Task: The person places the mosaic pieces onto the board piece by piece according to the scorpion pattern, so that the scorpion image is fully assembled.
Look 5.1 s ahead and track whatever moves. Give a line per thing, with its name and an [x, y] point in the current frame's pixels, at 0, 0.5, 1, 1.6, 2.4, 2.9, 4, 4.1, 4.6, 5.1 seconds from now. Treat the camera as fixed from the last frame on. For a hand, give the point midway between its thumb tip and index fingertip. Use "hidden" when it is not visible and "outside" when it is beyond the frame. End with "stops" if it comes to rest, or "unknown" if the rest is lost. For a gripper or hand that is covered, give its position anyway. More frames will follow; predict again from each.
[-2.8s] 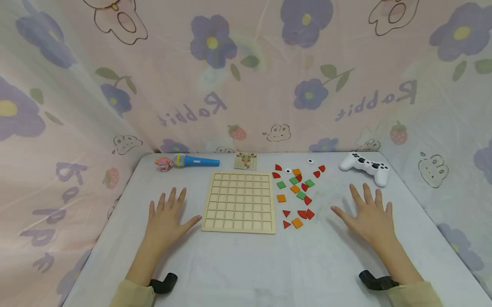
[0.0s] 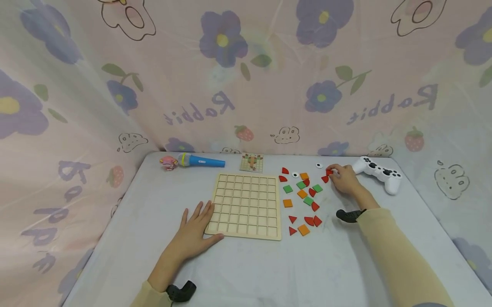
red quarter-circle mosaic piece: [329, 171] [330, 172] [307, 174] [278, 180] [272, 186] stops
right hand: [334, 173] [331, 172] [309, 175] [278, 181] [273, 187] [274, 186] [271, 188] [271, 187] [291, 176] [327, 174]

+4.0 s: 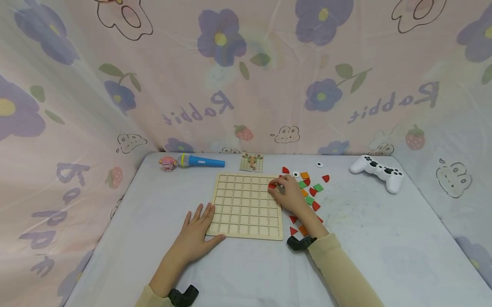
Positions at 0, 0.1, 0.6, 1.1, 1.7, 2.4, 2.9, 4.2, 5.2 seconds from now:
right hand: [271, 188] [271, 187] [291, 176] [328, 173] [331, 178] [329, 175] [323, 176] [328, 176] [335, 177]

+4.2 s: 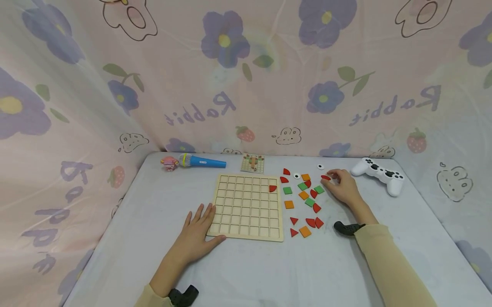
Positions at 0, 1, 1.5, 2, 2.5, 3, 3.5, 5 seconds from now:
red quarter-circle mosaic piece: [326, 177] [327, 177] [327, 176] [327, 175] [308, 172] [279, 176] [268, 181] [265, 180]
right hand: [329, 178] [336, 179] [329, 176] [328, 176] [310, 173] [280, 177] [268, 181] [268, 181]

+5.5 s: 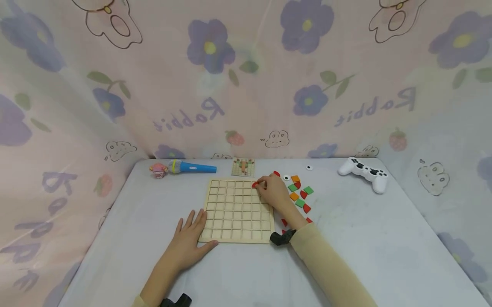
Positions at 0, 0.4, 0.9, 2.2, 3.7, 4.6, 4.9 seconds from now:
green square mosaic piece: [308, 190] [308, 190] [308, 190] [308, 190] [309, 190] [285, 186] [267, 187]
right hand: [259, 185] [258, 186] [258, 186] [317, 187] [314, 191] [289, 188] [271, 189]

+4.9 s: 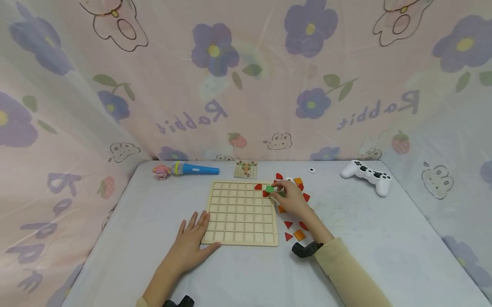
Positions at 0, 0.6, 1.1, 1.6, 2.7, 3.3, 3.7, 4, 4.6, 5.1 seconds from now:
green square mosaic piece: [270, 189] [259, 194] stops
white eye mosaic piece: [311, 169] [311, 169] [311, 169] [311, 169] [311, 169] [311, 169] [311, 170] [312, 170] [282, 176] [256, 183]
right hand: [274, 191] [263, 195] [262, 195] [262, 194] [293, 176] [319, 171] [316, 171] [316, 171] [285, 177] [256, 185]

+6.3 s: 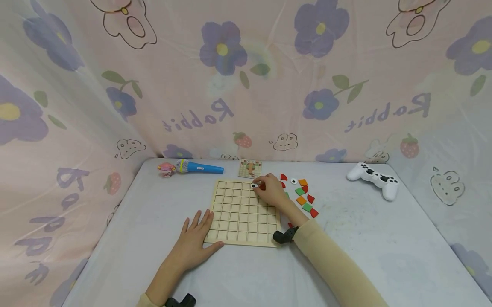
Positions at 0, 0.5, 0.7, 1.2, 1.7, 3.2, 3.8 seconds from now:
right hand: [255, 187] [255, 186] [256, 184] [270, 181] [289, 177] [285, 177] [274, 184]

